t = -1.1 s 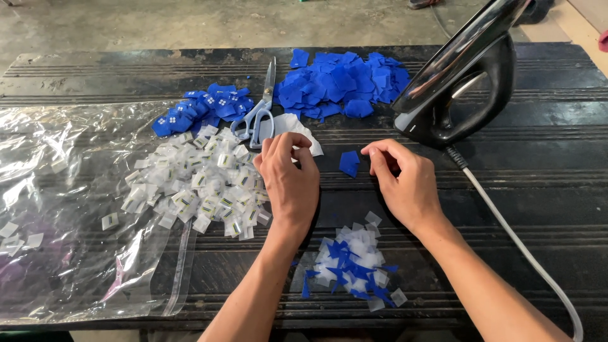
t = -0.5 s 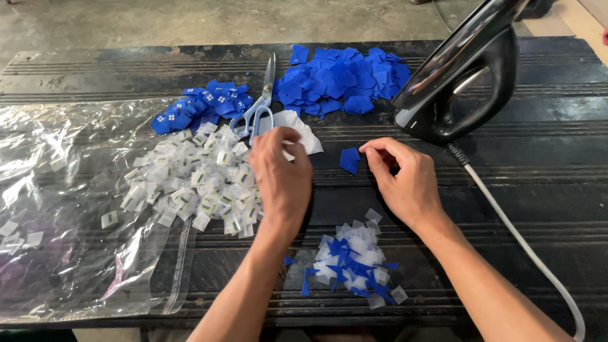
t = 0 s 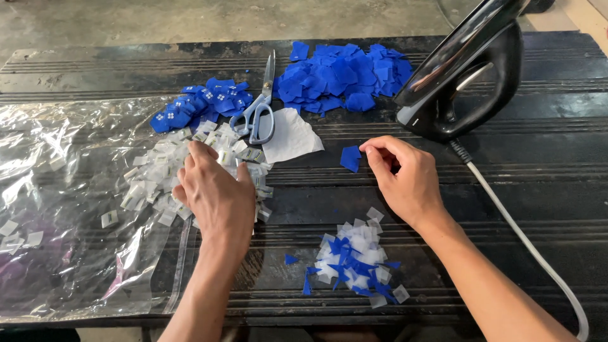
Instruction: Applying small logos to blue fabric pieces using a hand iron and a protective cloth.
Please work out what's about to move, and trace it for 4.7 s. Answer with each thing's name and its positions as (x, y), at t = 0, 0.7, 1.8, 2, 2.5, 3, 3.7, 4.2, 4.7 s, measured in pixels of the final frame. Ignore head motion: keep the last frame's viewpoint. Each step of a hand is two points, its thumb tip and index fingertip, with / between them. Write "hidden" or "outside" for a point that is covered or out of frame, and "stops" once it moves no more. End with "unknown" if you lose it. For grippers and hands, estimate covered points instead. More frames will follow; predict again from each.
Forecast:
small translucent logo transfer: hidden hidden hidden hidden (334, 137) (364, 149) (356, 147) (352, 151) (351, 151)
left hand: (240, 173)/(218, 159) (235, 158)/(215, 138) (274, 155)/(259, 135) (274, 155)/(258, 136) (335, 135)/(338, 125) (357, 151)/(359, 142) (345, 157)/(342, 153) (349, 161)/(344, 156) (349, 161)/(344, 155)
right hand: (368, 148)/(364, 148) (368, 147)/(363, 149) (366, 147)/(363, 148) (366, 147)/(362, 149) (354, 155)/(362, 144) stops

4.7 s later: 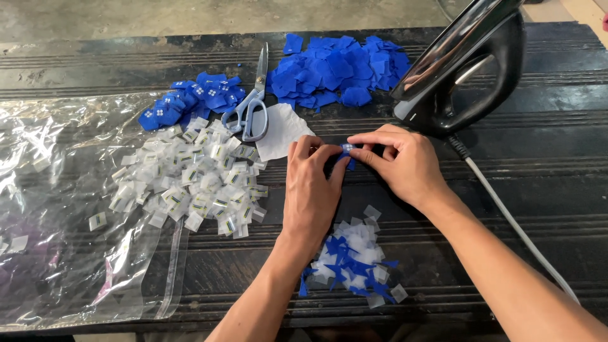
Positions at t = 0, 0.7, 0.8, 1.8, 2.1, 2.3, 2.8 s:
white protective cloth: (282, 131) (282, 131) (282, 131) (285, 127) (292, 120) (332, 128) (353, 140)
left hand: (347, 158)/(341, 152) (347, 158)/(341, 153) (347, 158)/(340, 153) (296, 160)/(299, 142) (302, 143)/(308, 133) (352, 157)/(357, 147) (318, 142)/(307, 125)
right hand: (353, 154)/(351, 139) (354, 153)/(351, 138) (355, 151)/(352, 137) (365, 141)/(364, 131) (369, 129)/(365, 132) (391, 115)/(368, 134) (375, 139)/(374, 139)

